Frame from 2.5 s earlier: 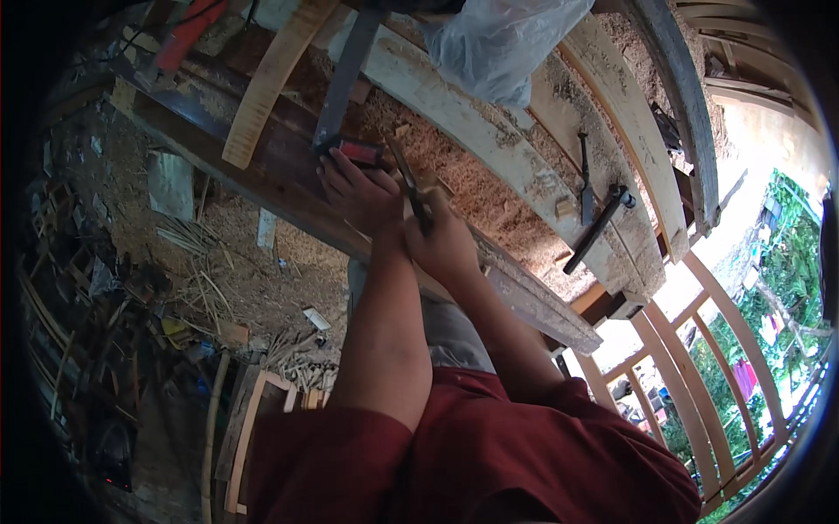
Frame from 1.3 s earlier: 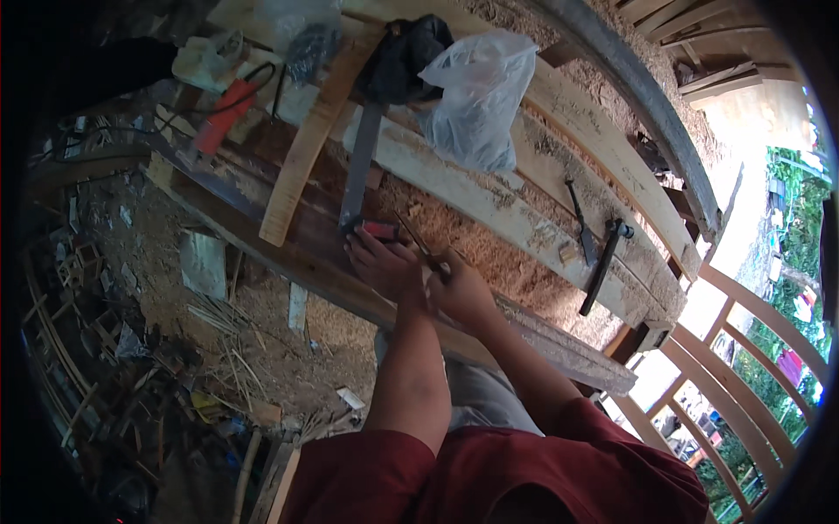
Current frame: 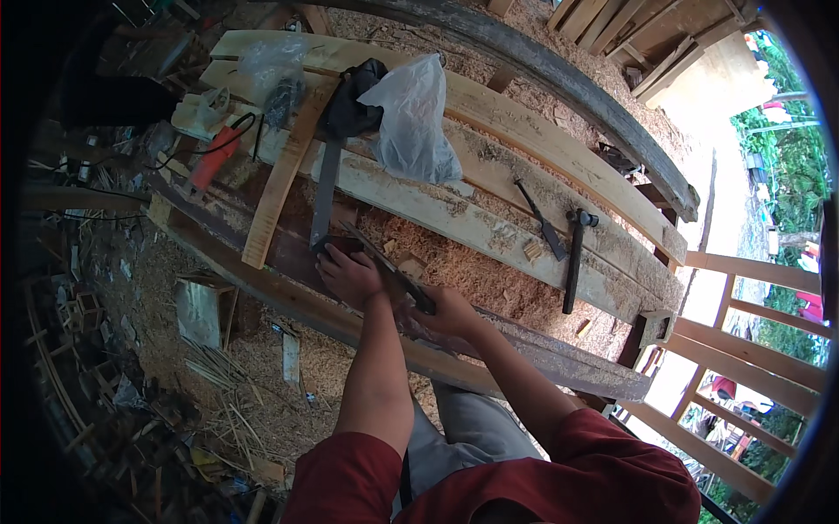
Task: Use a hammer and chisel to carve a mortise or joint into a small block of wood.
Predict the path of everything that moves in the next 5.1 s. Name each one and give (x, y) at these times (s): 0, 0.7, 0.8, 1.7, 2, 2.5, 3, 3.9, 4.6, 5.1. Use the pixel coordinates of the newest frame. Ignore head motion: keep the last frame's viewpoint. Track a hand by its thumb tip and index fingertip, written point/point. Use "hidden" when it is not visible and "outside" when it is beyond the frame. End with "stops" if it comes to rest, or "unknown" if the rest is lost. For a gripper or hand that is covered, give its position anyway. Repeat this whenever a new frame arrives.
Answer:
black-handled hand saw: (396, 274) (396, 272) (397, 274) (368, 243) (369, 237) (359, 236) (383, 245) (444, 248) (482, 296) (465, 303)
left hand: (350, 253)/(325, 245) (351, 255)/(326, 249) (351, 258)/(327, 250) (366, 252)/(336, 248) (361, 246)/(335, 247) (355, 252)/(333, 248) (360, 253)/(339, 248) (352, 256)/(334, 250) (352, 256)/(333, 246) (401, 307)/(371, 266)
right hand: (411, 312)/(423, 306) (409, 303)/(422, 301) (409, 303)/(423, 302) (351, 219)/(370, 245) (359, 214)/(359, 233) (349, 214)/(349, 227) (388, 248)/(400, 257) (456, 308)/(473, 300) (478, 347)/(489, 346) (465, 359)/(477, 355)

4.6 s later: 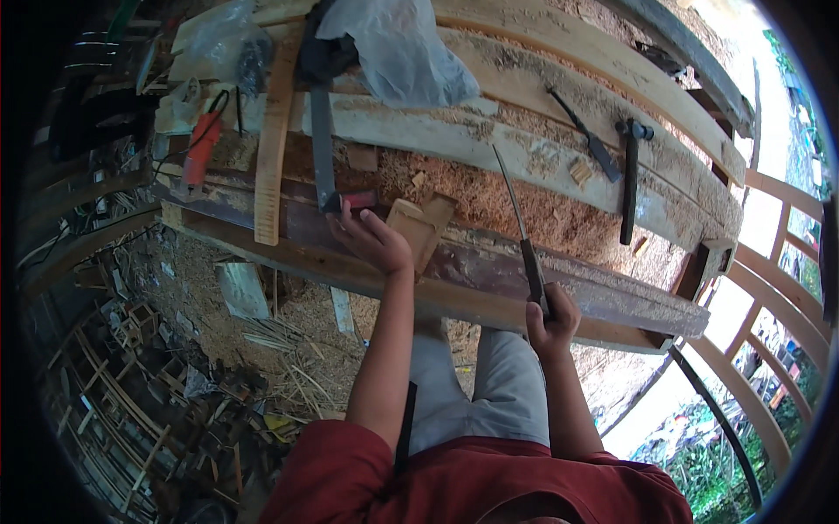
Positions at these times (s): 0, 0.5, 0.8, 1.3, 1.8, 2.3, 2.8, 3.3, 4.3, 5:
black-handled hand saw: (524, 238) (505, 249) (496, 241) (490, 241) (489, 234) (475, 234) (453, 235) (444, 239) stops
small carved wooden block: (410, 233) (413, 235) (430, 239) (402, 229) (409, 232) (420, 240) (427, 245) stops
left hand: (367, 211)/(345, 203) (434, 255)/(390, 217) (429, 262)/(410, 229) (408, 250)/(391, 230) (410, 236)/(384, 214) (396, 213)/(389, 218) (410, 208)/(400, 215) (409, 208)/(396, 212) (409, 208)/(395, 211) (419, 206)/(365, 189)
right hand: (523, 302)/(536, 298) (508, 318)/(523, 310) (504, 316)/(519, 308) (503, 319)/(512, 312) (503, 311)/(512, 304) (507, 299)/(504, 295) (488, 293)/(499, 290) (476, 293)/(490, 287) (482, 281)/(492, 275) (479, 289)/(481, 257)

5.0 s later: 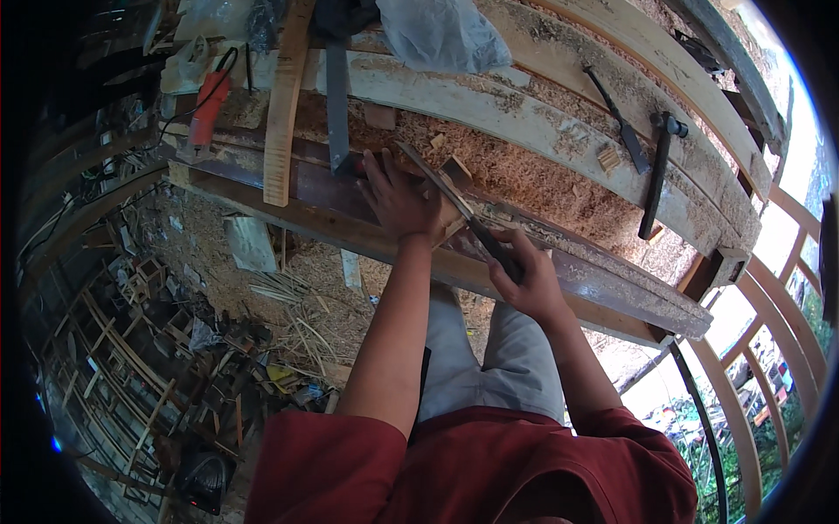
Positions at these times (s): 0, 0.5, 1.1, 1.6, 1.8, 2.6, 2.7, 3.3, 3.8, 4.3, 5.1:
left hand: (437, 172)/(382, 150) (439, 173)/(384, 150) (440, 173)/(385, 149) (439, 172)/(388, 148) (442, 174)/(389, 148) (420, 175)/(389, 150) (420, 174)/(391, 148) (413, 170)/(376, 148) (420, 175)/(378, 150) (422, 177)/(381, 152) (416, 172)/(379, 150)
right hand: (494, 266)/(498, 233) (485, 268)/(490, 237) (487, 260)/(494, 233) (498, 258)/(502, 232) (498, 254)/(503, 228) (491, 256)/(501, 234) (499, 246)/(513, 236) (488, 258)/(511, 268) (492, 247)/(512, 263) (496, 245)/(514, 259) (510, 245)/(524, 259)

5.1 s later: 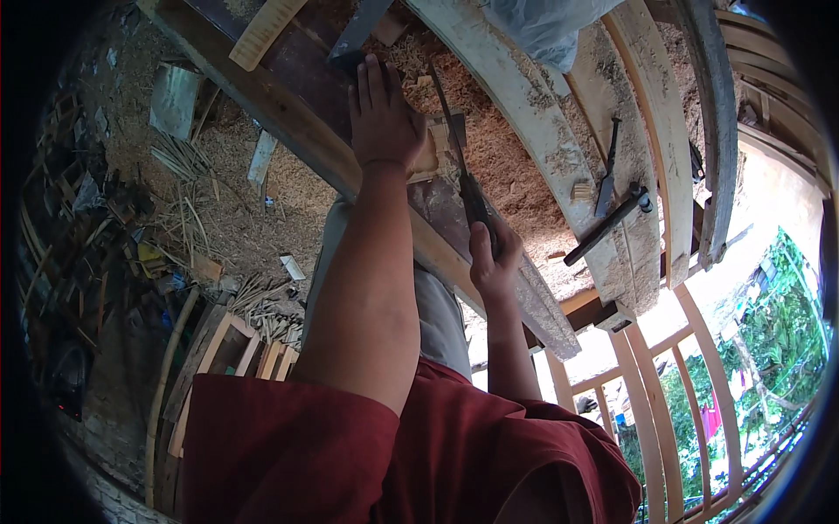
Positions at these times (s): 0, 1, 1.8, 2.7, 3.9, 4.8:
black-handled hand saw: (463, 170) (457, 161) (470, 178) (449, 162) (451, 174) (440, 170)
left hand: (411, 103)/(389, 62) (412, 107)/(392, 61) (410, 106)/(390, 61) (438, 175)/(416, 118) (438, 171)/(416, 119) (420, 119)/(401, 94)
right hand: (476, 223)/(479, 240) (468, 211)/(473, 228) (477, 228)/(480, 244) (458, 213)/(464, 221) (455, 223)/(461, 235) (448, 230)/(457, 238)

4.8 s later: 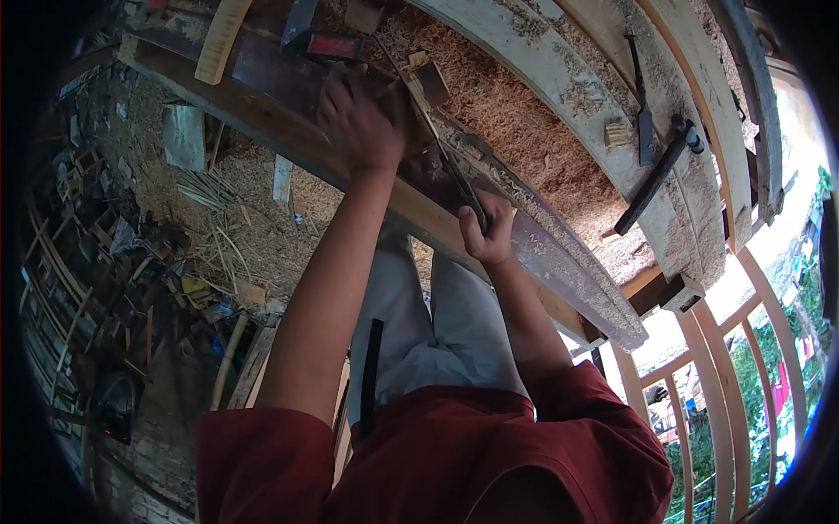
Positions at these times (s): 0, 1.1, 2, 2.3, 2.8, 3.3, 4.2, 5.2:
black-handled hand saw: (437, 140) (437, 142) (433, 142) (434, 142) (437, 141) (451, 122) (438, 126) (427, 125)
left hand: (395, 86)/(365, 64) (398, 85)/(371, 65) (398, 85)/(370, 66) (398, 87)/(368, 66) (395, 84)/(368, 57) (356, 66)/(301, 61) (363, 55)/(310, 55) (359, 69)/(313, 58)
right hand: (460, 209)/(474, 219) (462, 210)/(478, 220) (456, 209)/(472, 219) (456, 210)/(471, 221) (459, 205)/(475, 220) (480, 194)/(488, 208) (460, 188)/(474, 203) (448, 187)/(465, 210)

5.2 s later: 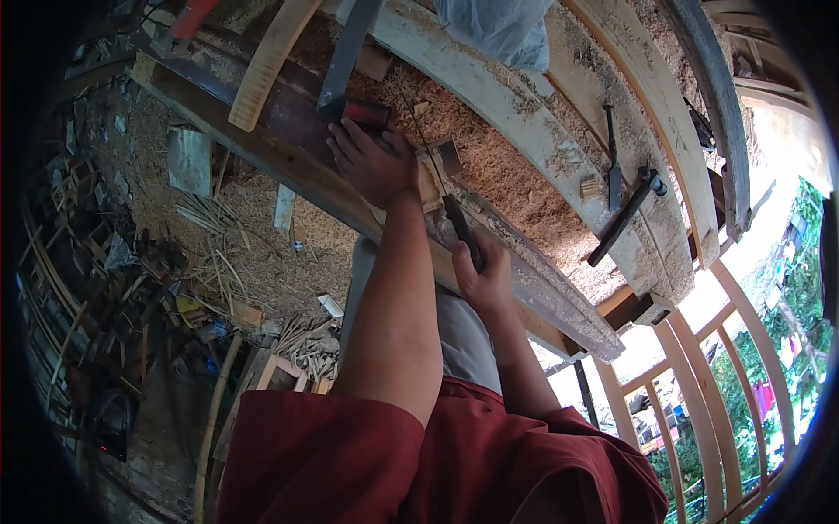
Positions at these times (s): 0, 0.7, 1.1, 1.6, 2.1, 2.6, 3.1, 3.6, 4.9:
black-handled hand saw: (444, 193) (443, 195) (445, 198) (450, 200) (442, 198) (453, 210) (445, 187) (444, 193) (445, 200)
right hand: (461, 242)/(472, 258) (457, 245)/(469, 263) (461, 246)/(471, 263) (462, 246)/(467, 265) (448, 251)/(461, 267) (469, 259)/(476, 275) (457, 234)/(468, 253) (456, 240)/(467, 257) (452, 249)/(460, 265)

